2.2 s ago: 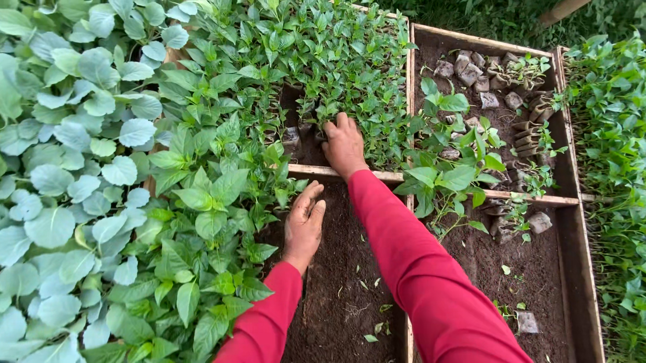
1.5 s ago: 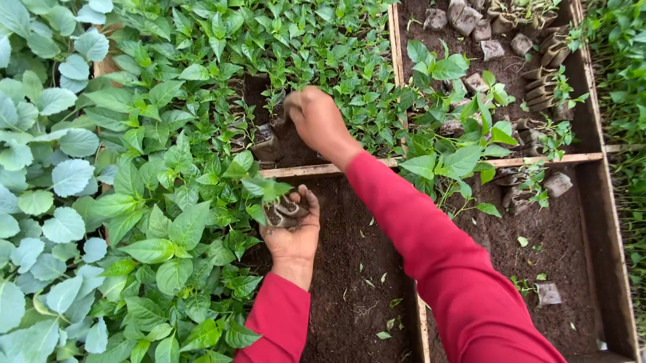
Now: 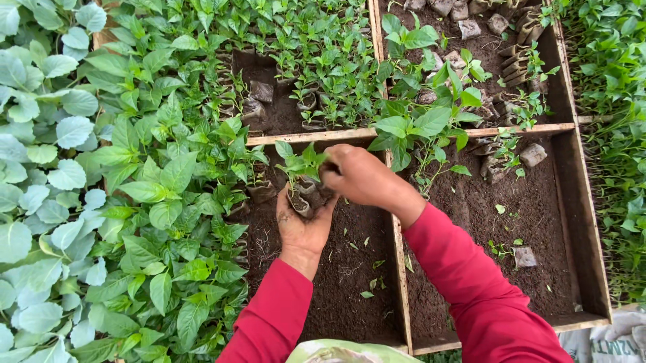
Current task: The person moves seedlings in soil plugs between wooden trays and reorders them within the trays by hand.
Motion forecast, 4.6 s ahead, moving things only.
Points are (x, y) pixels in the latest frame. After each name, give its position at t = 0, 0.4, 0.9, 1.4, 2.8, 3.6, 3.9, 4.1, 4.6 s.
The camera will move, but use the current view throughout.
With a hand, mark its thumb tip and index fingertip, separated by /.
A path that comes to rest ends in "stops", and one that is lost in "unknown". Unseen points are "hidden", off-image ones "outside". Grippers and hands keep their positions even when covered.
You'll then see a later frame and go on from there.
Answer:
bunch of pepper seedlings in soil plugs: (306, 187) (304, 180) (283, 199) (274, 211) (266, 223) (282, 210) (368, 266) (473, 320) outside
left hand: (287, 186)/(300, 182) (287, 180)/(298, 168) (263, 202)/(282, 194) (251, 224)/(274, 205) (248, 229)/(268, 207) (260, 207)/(281, 187) (325, 251)/(349, 231) (422, 292)/(435, 269) outside
right hand: (328, 177)/(326, 174) (325, 164)/(318, 163) (284, 121)/(273, 117) (275, 93)/(257, 83) (273, 110)/(272, 94) (329, 155)/(327, 157) (397, 250)/(389, 233) (498, 315)/(486, 289) outside

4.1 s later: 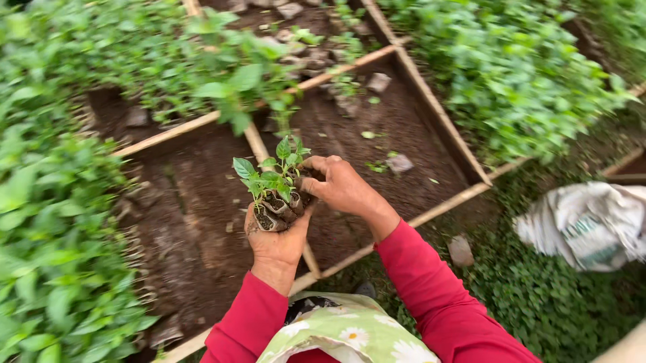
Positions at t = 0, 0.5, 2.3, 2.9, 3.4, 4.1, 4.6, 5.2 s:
bunch of pepper seedlings in soil plugs: (277, 196) (562, 221) outside (605, 18) (604, 19) (594, 6) (594, 6) hidden
left hand: (253, 200)/(272, 183) (501, 201)/(511, 200) (616, 46)/(621, 52) (556, 36)/(546, 54) (572, 10)/(554, 42) outside/(556, 19) outside (505, 246)/(497, 244)
right hand: (300, 186)/(297, 175) (562, 223)/(545, 198) outside (564, 35)/(557, 23) (568, 66)/(563, 67) (557, 47)/(551, 53) (581, 45)/(572, 46) (529, 152)/(556, 150)

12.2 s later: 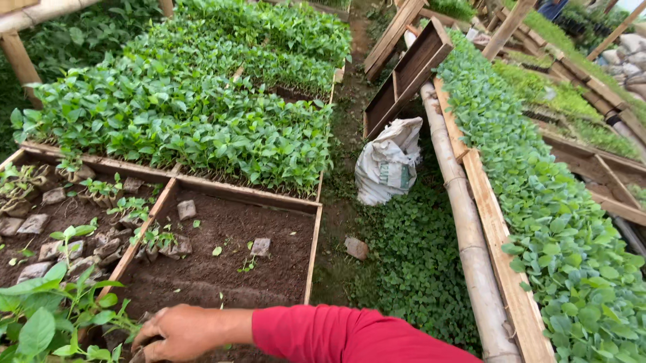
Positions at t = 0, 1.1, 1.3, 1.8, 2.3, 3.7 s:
bunch of pepper seedlings in soil plugs: (126, 343) outside outside outside outside outside
left hand: (113, 361)/(122, 338) outside outside outside outside outside
right hand: (145, 359)/(136, 353) (127, 355)/(119, 343) (114, 362)/(104, 359) outside (174, 280)/(166, 280) outside

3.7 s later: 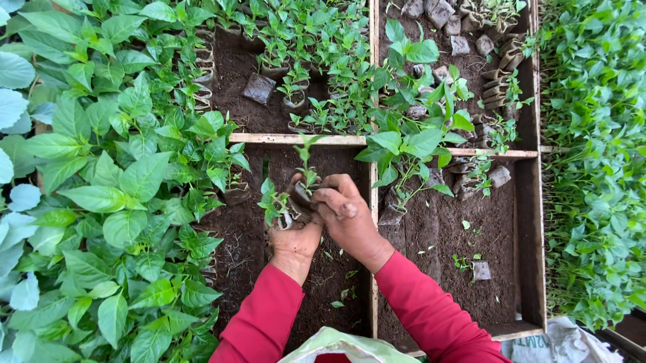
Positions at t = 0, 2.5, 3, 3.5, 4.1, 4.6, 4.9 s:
bunch of pepper seedlings in soil plugs: (293, 202) hidden hidden (473, 341) outside outside outside
right hand: (318, 206)/(314, 202) (334, 91)/(333, 91) unknown

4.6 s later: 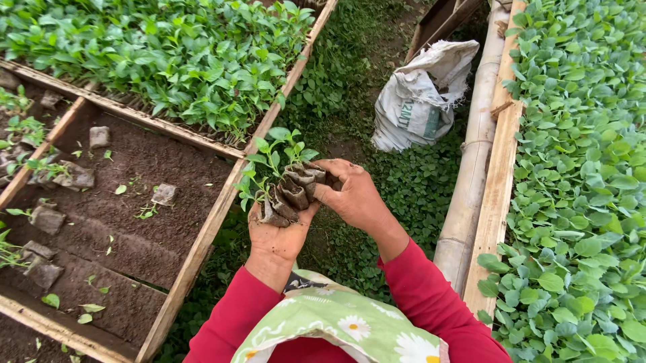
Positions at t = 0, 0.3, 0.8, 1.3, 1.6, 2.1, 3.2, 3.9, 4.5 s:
bunch of pepper seedlings in soil plugs: (286, 187) (304, 153) (313, 74) (321, 31) (335, 5) outside outside stops
left hand: (270, 185)/(289, 166) (287, 158)/(303, 144) (287, 98)/(309, 84) (300, 45)/(320, 36) (323, 14)/(343, 9) (322, 5)/(341, 1) outside/(271, 8) outside/(255, 3) outside
right hand: (308, 186)/(312, 163) (317, 161)/(326, 136) (321, 56)/(334, 54) (327, 26)/(337, 15) (345, 6)/outside (372, 18)/(337, 7) outside (291, 19)/(291, 24) (292, 2)/(284, 5)

